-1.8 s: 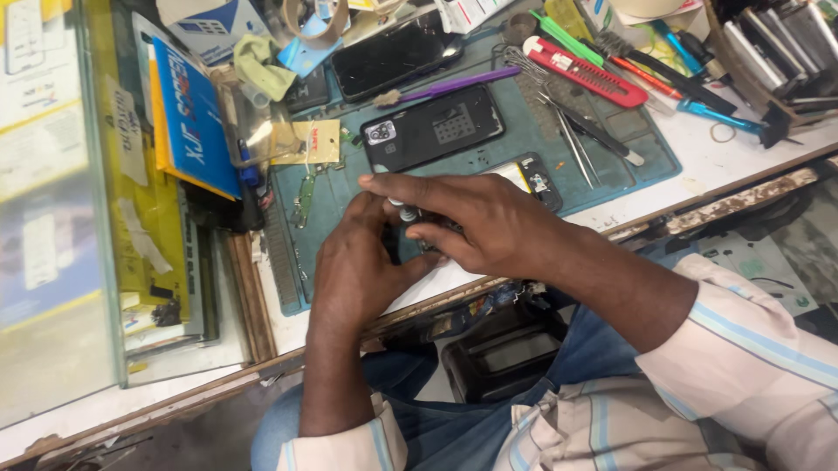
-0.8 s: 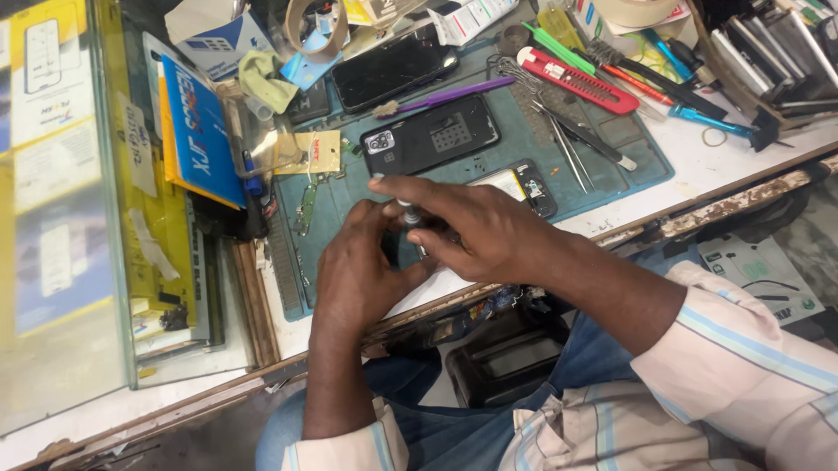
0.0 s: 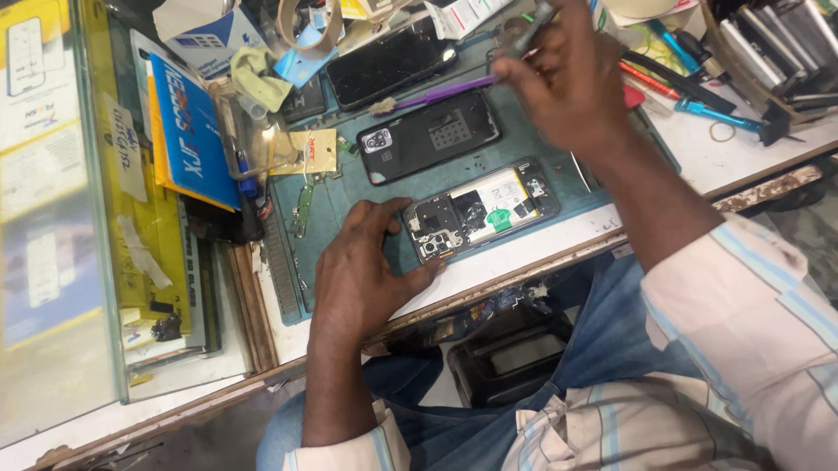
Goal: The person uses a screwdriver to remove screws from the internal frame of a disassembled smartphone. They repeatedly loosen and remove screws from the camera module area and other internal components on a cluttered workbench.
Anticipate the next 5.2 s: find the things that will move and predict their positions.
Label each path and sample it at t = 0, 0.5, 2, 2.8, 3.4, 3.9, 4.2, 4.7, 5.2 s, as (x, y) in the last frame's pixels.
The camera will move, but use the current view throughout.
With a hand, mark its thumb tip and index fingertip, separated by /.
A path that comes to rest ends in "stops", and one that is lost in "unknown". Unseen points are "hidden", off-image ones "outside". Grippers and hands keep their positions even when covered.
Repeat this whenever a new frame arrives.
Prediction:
grey precision screwdriver: (526, 35) (524, 41) (463, 162) (450, 161) (459, 160) (459, 164) (459, 167) (455, 176) (467, 146)
left hand: (437, 269)/(404, 201) (442, 269)/(406, 200) (417, 211)/(411, 210) (396, 208)/(398, 205) (414, 216)/(417, 213) (418, 220)/(425, 212) (419, 219)/(430, 214) (431, 224)/(436, 224) (452, 237)/(423, 185)
right hand: (499, 61)/outside (504, 64)/(521, 17) (451, 187)/(460, 121) (451, 179)/(459, 105) (446, 184)/(447, 99) (448, 187)/(455, 102) (449, 190)/(450, 114) (438, 213)/(442, 133) (448, 175)/(452, 102)

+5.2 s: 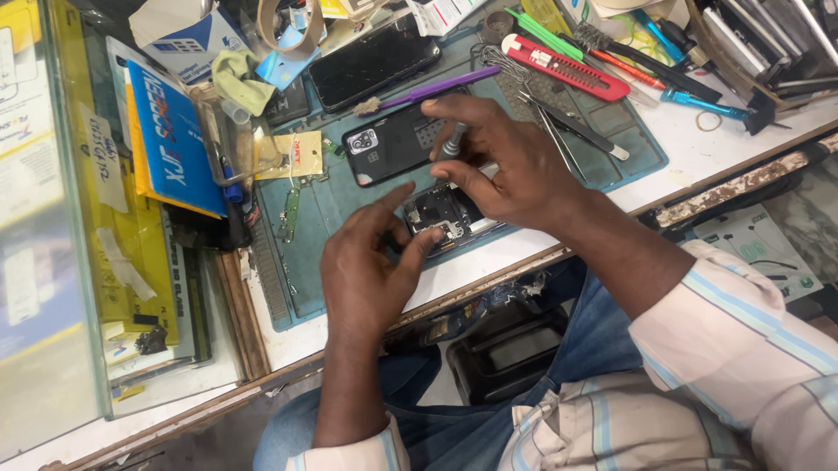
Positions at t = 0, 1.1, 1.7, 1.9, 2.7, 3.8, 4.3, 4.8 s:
grey precision screwdriver: (450, 147) (422, 159) (422, 160) (430, 157) (430, 157) (475, 66) (475, 62) (472, 114)
left hand: (440, 237)/(410, 187) (450, 263)/(403, 201) (451, 264)/(409, 199) (448, 265)/(407, 202) (447, 264)/(408, 200) (446, 263)/(405, 200) (447, 263)/(404, 202) (411, 222)/(397, 203)
right hand: (433, 176)/(433, 104) (402, 184)/(385, 134) (406, 185)/(385, 135) (414, 190)/(390, 130) (415, 189)/(395, 127) (462, 89)/(471, 27) (463, 83)/(471, 23) (452, 136)/(466, 73)

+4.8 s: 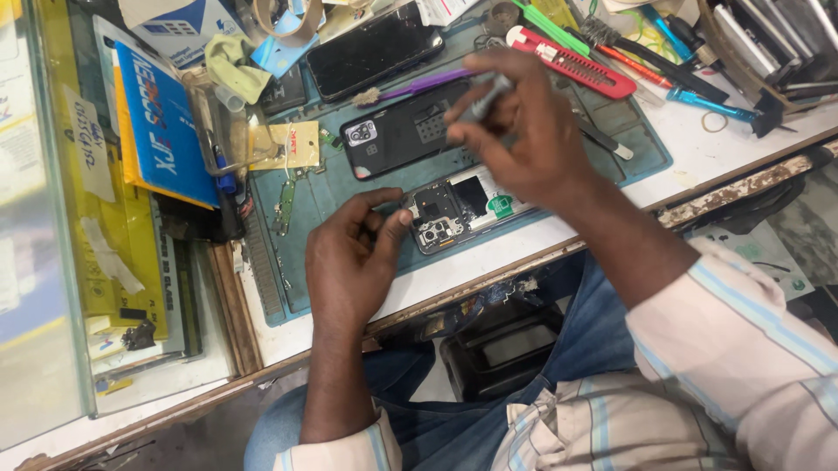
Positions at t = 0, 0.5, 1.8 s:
grey precision screwdriver: (477, 105) (439, 166) (443, 165)
left hand: (409, 216)/(395, 197) (394, 210)/(395, 205) (402, 214)/(401, 208)
right hand: (455, 128)/(472, 61) (424, 189)/(430, 125) (425, 196)/(433, 126)

